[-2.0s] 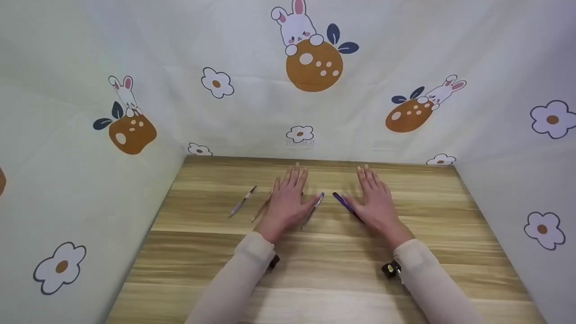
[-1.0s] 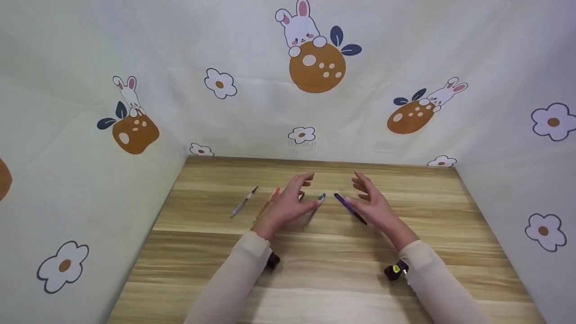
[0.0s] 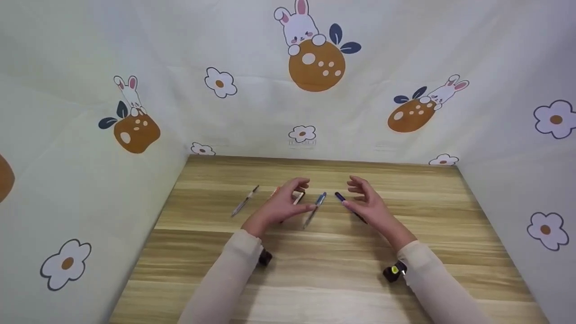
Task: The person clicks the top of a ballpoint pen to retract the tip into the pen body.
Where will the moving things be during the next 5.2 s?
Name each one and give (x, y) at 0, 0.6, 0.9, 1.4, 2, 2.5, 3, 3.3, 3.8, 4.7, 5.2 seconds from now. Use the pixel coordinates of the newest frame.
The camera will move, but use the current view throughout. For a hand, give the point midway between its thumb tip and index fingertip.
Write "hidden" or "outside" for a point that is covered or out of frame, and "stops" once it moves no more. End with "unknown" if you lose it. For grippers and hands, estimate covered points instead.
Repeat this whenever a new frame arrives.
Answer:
left hand: (309, 195) (294, 197) (285, 195) (276, 195) (263, 196) (251, 199) (242, 200) stops
right hand: (344, 192) (331, 190) (326, 189) (317, 188) (306, 187) (298, 187) (293, 187) (291, 187) (284, 188) (274, 189) (269, 191)

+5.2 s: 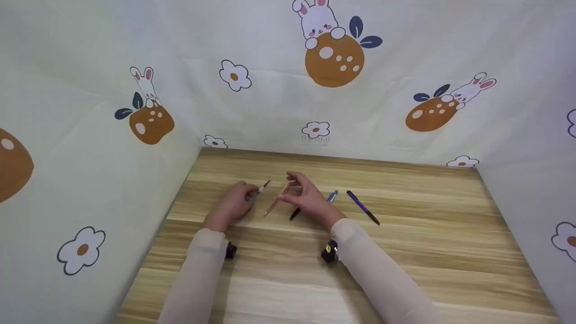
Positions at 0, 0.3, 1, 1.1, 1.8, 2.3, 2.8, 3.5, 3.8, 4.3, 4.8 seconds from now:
clear gray ballpoint pen: (256, 194) (257, 194) (262, 193) (264, 192) (281, 189) (295, 188) (305, 187) (315, 190) (317, 191) (321, 192) (324, 192)
left hand: (252, 197) (254, 198) (259, 196) (261, 195) (280, 194) (289, 196) (299, 197) (310, 198) (313, 199) (316, 201) (319, 202)
right hand: (280, 187) (279, 187) (284, 183) (286, 182) (298, 180) (306, 179) (311, 178) (319, 175) stops

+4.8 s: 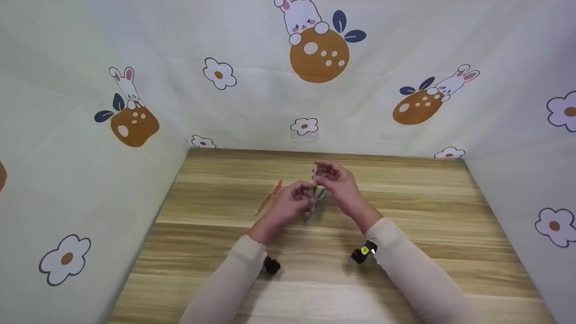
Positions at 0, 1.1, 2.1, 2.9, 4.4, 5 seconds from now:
clear gray ballpoint pen: (314, 189) (319, 189) (321, 189) (311, 188) (282, 188) (272, 188)
left hand: (310, 198) (316, 198) (316, 200) (306, 198) (276, 197) (267, 196)
right hand: (311, 173) (315, 172) (317, 172) (315, 175) (296, 183) (287, 182)

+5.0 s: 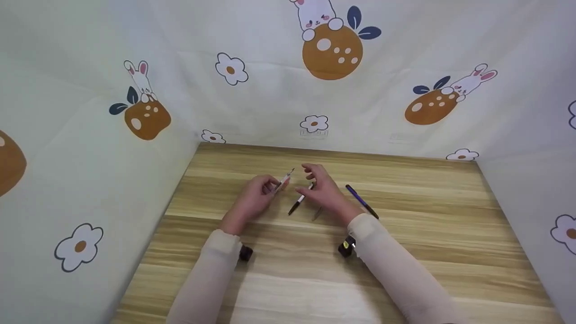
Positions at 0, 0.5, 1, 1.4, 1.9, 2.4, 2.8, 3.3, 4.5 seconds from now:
clear gray ballpoint pen: (280, 184) (273, 185) (266, 186) (261, 186) stops
left hand: (275, 192) (267, 193) (260, 192) (257, 190) (255, 189) (255, 189) (255, 189) (268, 193) (272, 198)
right hand: (295, 180) (288, 179) (282, 180) (280, 179) (279, 179) (280, 179) (284, 179) (296, 181) (300, 184)

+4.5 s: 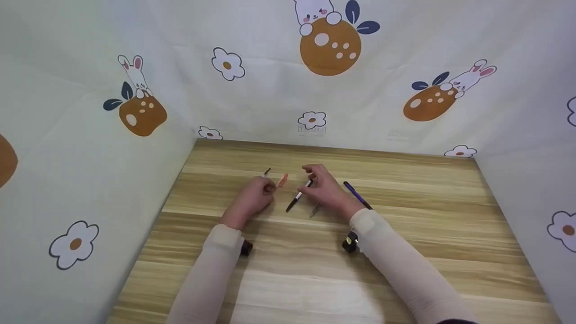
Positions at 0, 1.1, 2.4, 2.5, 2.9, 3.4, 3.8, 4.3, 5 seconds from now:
orange ballpoint pen: (274, 190) (279, 190) (312, 186) (313, 186) (318, 187) (323, 188) (324, 187) (326, 187) (328, 189)
left hand: (269, 195) (276, 194) (307, 195) (308, 196) (313, 197) (317, 199) (319, 199) stops
right hand: (298, 181) (298, 180) (320, 173) stops

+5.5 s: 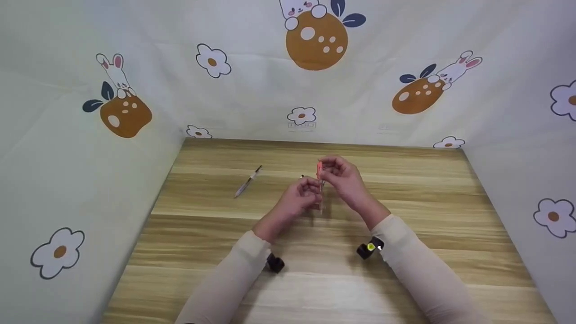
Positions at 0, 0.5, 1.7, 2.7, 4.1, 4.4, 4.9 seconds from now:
orange ballpoint pen: (320, 186) (320, 186) (306, 184) (288, 181) (270, 184) (267, 185) (265, 185)
left hand: (316, 196) (316, 196) (301, 196) (282, 190) (266, 190) (263, 190) (261, 188)
right hand: (316, 170) (316, 168) (309, 172) (296, 172) (281, 174) stops

